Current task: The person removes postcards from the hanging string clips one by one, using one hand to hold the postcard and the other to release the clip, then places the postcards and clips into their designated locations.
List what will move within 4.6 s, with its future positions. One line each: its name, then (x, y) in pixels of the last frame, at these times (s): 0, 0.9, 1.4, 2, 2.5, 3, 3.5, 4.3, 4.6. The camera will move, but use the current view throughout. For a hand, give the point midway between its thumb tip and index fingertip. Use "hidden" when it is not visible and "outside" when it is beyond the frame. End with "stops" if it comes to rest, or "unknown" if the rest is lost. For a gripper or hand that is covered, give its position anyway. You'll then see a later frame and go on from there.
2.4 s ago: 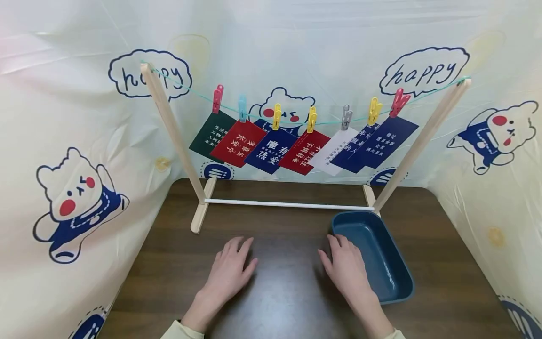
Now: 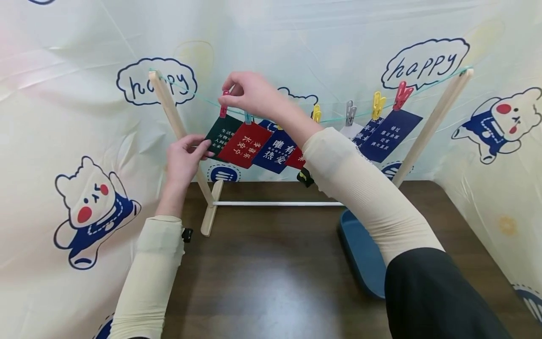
dark green postcard: (221, 136) (218, 130) (202, 128) (192, 137) (218, 158) (240, 176) (262, 192) (277, 219) (278, 230)
red clothespin: (224, 104) (220, 94) (223, 85) (246, 95) (275, 120) (296, 146) (322, 170) (354, 208) (361, 218)
left hand: (200, 138) (189, 132) (171, 133) (166, 146) (193, 168) (213, 185) (237, 201) (254, 228) (256, 238)
right hand: (212, 95) (212, 83) (216, 75) (240, 92) (267, 117) (287, 142) (311, 170) (344, 206) (349, 219)

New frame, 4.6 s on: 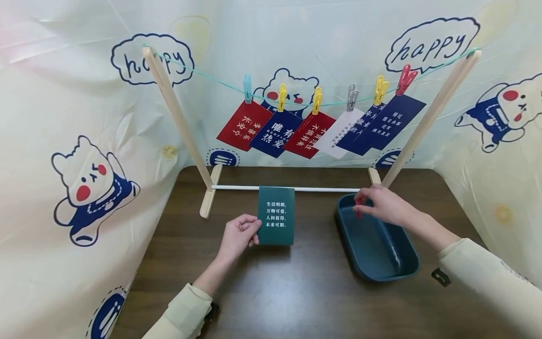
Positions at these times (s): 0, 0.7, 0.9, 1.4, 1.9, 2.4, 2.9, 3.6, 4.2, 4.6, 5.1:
dark green postcard: (276, 216) (274, 238) (276, 241) (278, 245) (277, 246) (276, 246) (276, 246) (277, 246) (277, 250) stops
red clothespin: (359, 206) (364, 230) (365, 236) (370, 244) (372, 248) hidden hidden hidden hidden (364, 248) (364, 248)
left hand: (253, 224) (254, 241) (255, 245) (256, 250) (256, 251) (255, 251) (255, 251) (255, 252) (254, 253) (244, 225) (220, 167)
right hand: (347, 207) (351, 230) (352, 233) (360, 242) (360, 243) (357, 261) (352, 260) (346, 256) (345, 254) (339, 240) (313, 199)

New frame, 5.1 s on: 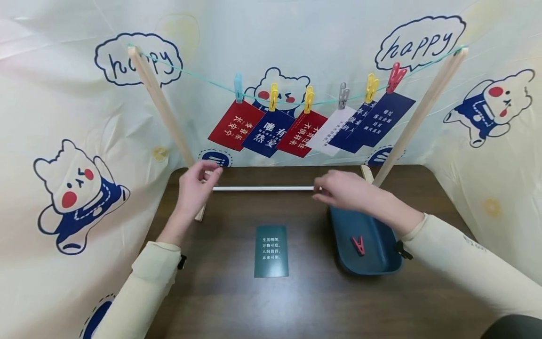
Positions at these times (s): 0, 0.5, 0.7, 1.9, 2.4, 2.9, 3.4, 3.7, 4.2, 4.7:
red postcard: (236, 125) (236, 125) (236, 125) (239, 127) (236, 124) (231, 125) (224, 127) (230, 135) (249, 165) (263, 201)
light blue clothespin: (239, 89) (239, 89) (239, 89) (239, 92) (241, 87) (240, 81) (241, 73) (245, 80) (265, 109) (280, 143)
left hand: (211, 169) (199, 138) (202, 134) (212, 129) (208, 127) (201, 127) (193, 131) (202, 141) (223, 172) (238, 206)
right hand: (307, 198) (268, 128) (253, 103) (225, 85) (229, 77) (228, 68) (231, 62) (237, 72) (259, 104) (271, 143)

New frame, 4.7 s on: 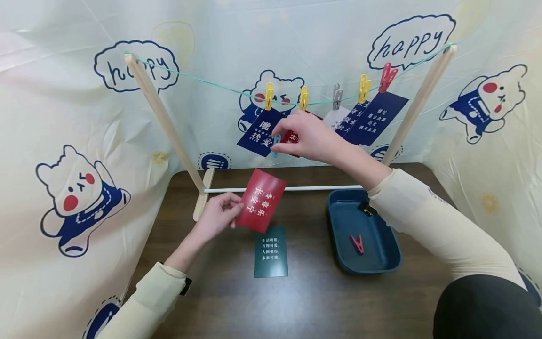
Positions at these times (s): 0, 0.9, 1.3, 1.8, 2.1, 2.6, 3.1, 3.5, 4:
red postcard: (261, 201) (267, 242) (267, 248) (267, 252) (267, 248) (270, 249) stops
light blue clothespin: (276, 143) (314, 180) (336, 199) (346, 221) (350, 232) (353, 247) (356, 254) (352, 256) (352, 256)
left hand: (236, 206) (245, 245) (246, 249) (245, 253) (245, 255) (247, 256) (249, 256) (248, 257) (250, 249)
right hand: (265, 144) (303, 180) (326, 198) (335, 218) (336, 228) (341, 243) (344, 250) (341, 250) (339, 249)

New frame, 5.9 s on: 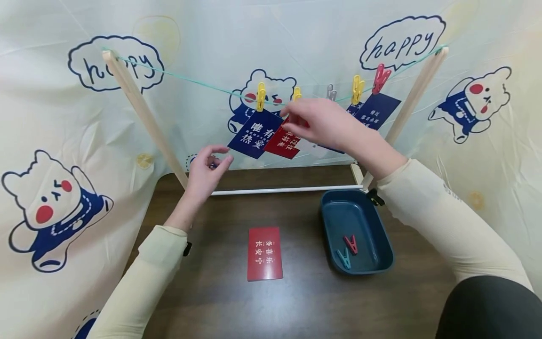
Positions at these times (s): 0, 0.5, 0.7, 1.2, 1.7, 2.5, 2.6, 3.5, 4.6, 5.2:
navy postcard with large characters: (255, 135) (257, 135) (257, 135) (258, 138) (257, 135) (251, 133) (250, 133) (234, 140) (246, 181) (257, 220)
yellow clothespin: (261, 97) (261, 97) (261, 97) (261, 101) (261, 102) (262, 93) (261, 91) (258, 89) (291, 145) (311, 170)
left hand: (223, 154) (227, 140) (228, 138) (230, 139) (227, 139) (221, 140) (218, 141) (205, 150) (218, 192) (232, 229)
right hand: (274, 124) (253, 88) (250, 89) (249, 94) (253, 97) (255, 89) (255, 86) (258, 88) (289, 148) (304, 173)

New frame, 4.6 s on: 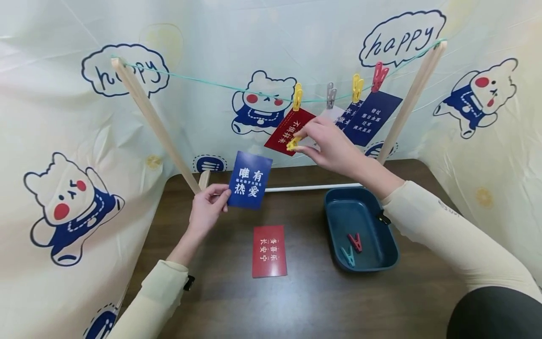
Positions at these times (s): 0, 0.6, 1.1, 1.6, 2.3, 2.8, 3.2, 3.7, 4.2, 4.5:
navy postcard with large characters: (250, 180) (262, 218) (265, 243) (266, 251) (270, 248) stops
yellow clothespin: (293, 144) (314, 168) (328, 199) (340, 220) (361, 251) (362, 255) (362, 256) (363, 256) (364, 257) (368, 256)
left hand: (222, 190) (236, 226) (242, 249) (243, 257) (245, 258) (245, 258) (245, 258) (246, 241) stops
right hand: (288, 146) (305, 171) (320, 200) (331, 220) (349, 245) stops

